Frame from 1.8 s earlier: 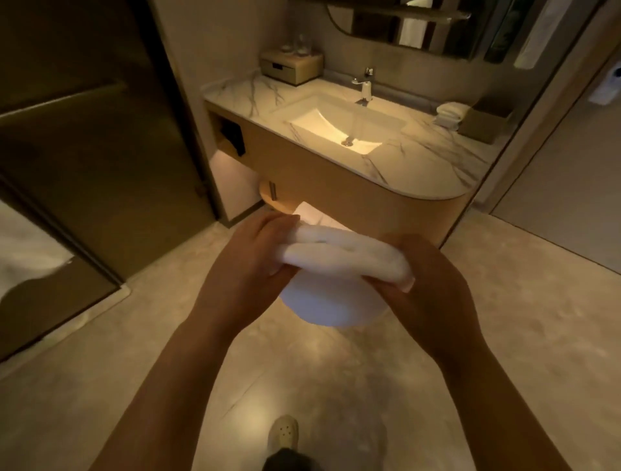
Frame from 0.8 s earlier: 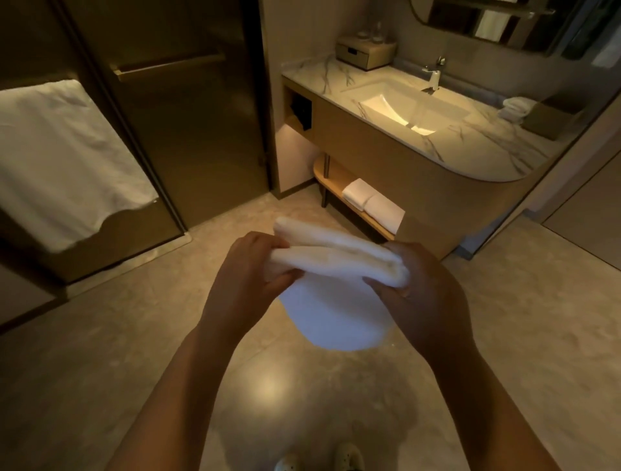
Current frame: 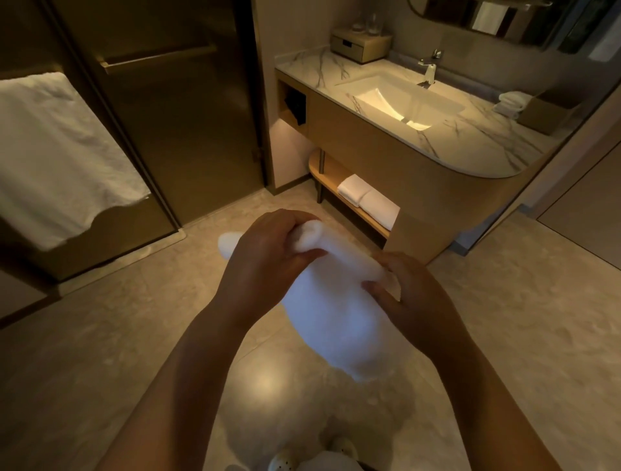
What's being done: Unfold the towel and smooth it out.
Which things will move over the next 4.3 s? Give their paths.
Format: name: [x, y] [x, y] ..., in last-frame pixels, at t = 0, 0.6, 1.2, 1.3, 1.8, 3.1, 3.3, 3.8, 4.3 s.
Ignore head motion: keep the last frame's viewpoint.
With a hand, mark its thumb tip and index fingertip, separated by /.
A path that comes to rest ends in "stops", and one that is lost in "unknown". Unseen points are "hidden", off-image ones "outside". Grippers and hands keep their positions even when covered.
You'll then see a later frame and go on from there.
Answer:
white towel: [335, 296] [343, 299] [349, 295] [343, 296] [329, 290] [322, 274] [318, 268] [318, 270] [318, 284]
left hand: [319, 244]/[316, 218] [309, 257]/[310, 245] [302, 259]/[300, 249] [304, 255]/[305, 244] [311, 256]/[311, 240] [314, 241]/[318, 213] [309, 238]/[317, 216] [312, 237]/[315, 227] [298, 226]/[307, 221]
right hand: [360, 280]/[363, 258] [349, 266]/[348, 253] [378, 234]/[382, 214] [375, 239]/[382, 209] [357, 245]/[351, 229] [316, 247]/[325, 216] [306, 275]/[323, 215] [299, 281]/[322, 218] [337, 250]/[325, 225]

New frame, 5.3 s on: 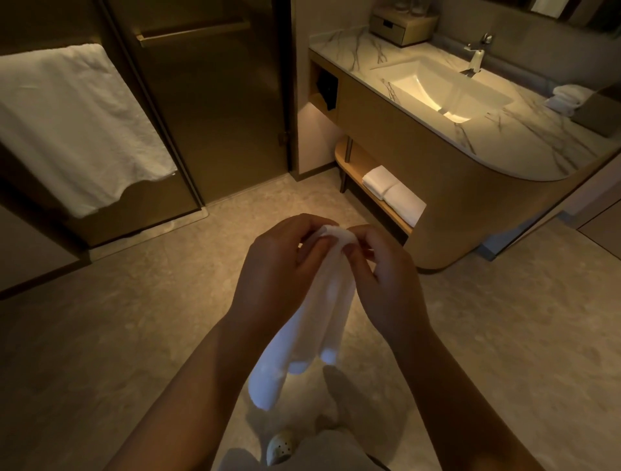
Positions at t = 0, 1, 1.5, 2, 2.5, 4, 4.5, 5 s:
white towel: [312, 316] [372, 287] [350, 301] [345, 302] [345, 308] [337, 311] [340, 306] [323, 312]
left hand: [329, 232]/[339, 223] [339, 251]/[343, 256] [355, 245]/[356, 241] [328, 265]/[327, 260] [348, 261]/[347, 255] [308, 265]/[305, 250] [329, 272]/[329, 263] [316, 266]/[318, 245]
right hand: [347, 242]/[338, 236] [443, 207]/[430, 213] [375, 244]/[385, 201] [376, 234]/[371, 226] [360, 265]/[360, 216] [368, 237]/[357, 230] [350, 263]/[342, 254] [338, 259]/[324, 249]

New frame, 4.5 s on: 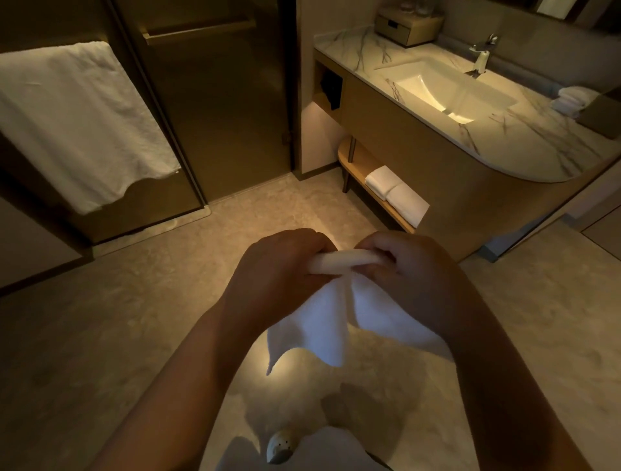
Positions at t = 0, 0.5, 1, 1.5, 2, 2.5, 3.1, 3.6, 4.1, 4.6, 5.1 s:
white towel: [344, 303] [328, 309] [337, 281] [312, 295] [337, 309] [332, 296] [329, 314] [351, 311] [362, 326] [327, 271] [290, 208]
left hand: [335, 269]/[335, 260] [321, 262]/[324, 241] [328, 244]/[328, 240] [341, 235]/[341, 230] [333, 256]/[338, 226] [311, 242]/[316, 231] [263, 241]/[273, 230] [281, 260]/[291, 253] [273, 263]/[280, 254] [259, 229]/[263, 224] [238, 187]/[239, 185]
right hand: [355, 260]/[347, 252] [343, 256]/[329, 246] [365, 229]/[389, 199] [348, 230]/[342, 217] [346, 234]/[348, 221] [375, 227]/[365, 232] [402, 245]/[398, 247] [419, 259]/[421, 259] [424, 254]/[429, 257] [377, 214]/[380, 214] [329, 164]/[332, 165]

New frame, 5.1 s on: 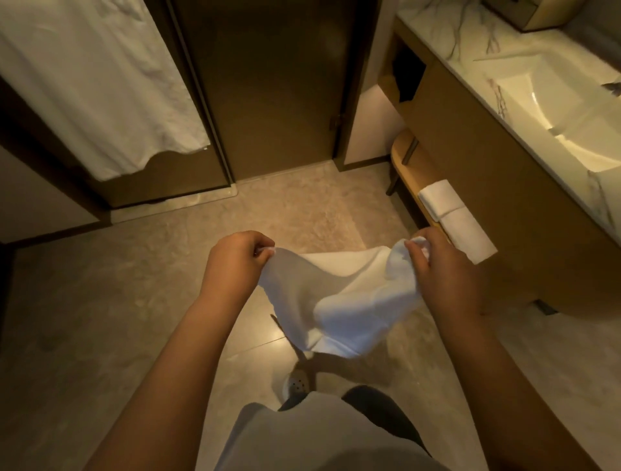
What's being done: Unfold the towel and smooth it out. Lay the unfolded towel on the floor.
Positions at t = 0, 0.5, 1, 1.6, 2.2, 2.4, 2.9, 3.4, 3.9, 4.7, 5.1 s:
white towel: [340, 296] [346, 220] [357, 154] [313, 119] [299, 92] [301, 116] [301, 187] [301, 193] [301, 194] stops
left hand: [270, 247]/[272, 243] [279, 184]/[284, 183] [295, 140]/[298, 140] [261, 99]/[266, 100] [254, 79]/[257, 79] [262, 117]/[264, 116] [277, 188]/[278, 187] [285, 206]/[285, 206] [290, 198]/[286, 197] [282, 197]/[284, 194] [282, 210]/[284, 207]
right hand: [410, 241]/[414, 241] [406, 169]/[405, 172] [400, 122]/[398, 124] [349, 87]/[349, 91] [331, 72]/[331, 76] [327, 102]/[326, 104] [320, 178]/[320, 180] [317, 204]/[317, 206] [316, 194]/[316, 193] [326, 189]/[324, 187] [325, 205]/[322, 203]

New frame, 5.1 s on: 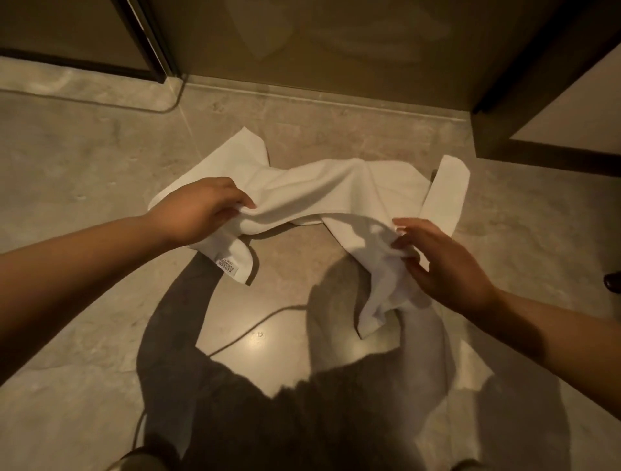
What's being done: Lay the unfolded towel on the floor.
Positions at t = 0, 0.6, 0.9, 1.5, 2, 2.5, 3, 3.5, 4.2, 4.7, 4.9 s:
white towel: [330, 199] [316, 228] [318, 227] [315, 245] [313, 245] [315, 257] [319, 258] [322, 268] [323, 267] [318, 276] [319, 276]
left hand: [236, 211]/[250, 203] [237, 257]/[241, 251] [274, 251]/[283, 204] [240, 288]/[258, 245] [295, 292]/[311, 248] [298, 307]/[297, 272] [349, 328]/[368, 269] [343, 294]/[354, 249] [253, 204]/[252, 192] [236, 209]/[230, 190] [234, 207]/[226, 188]
right hand: [401, 257]/[392, 244] [368, 298]/[359, 275] [374, 256]/[371, 228] [405, 265]/[399, 231] [389, 286]/[388, 234] [427, 294]/[427, 229] [419, 273]/[432, 223] [418, 288]/[426, 238] [320, 274]/[320, 218] [331, 290]/[332, 227] [334, 296]/[335, 235]

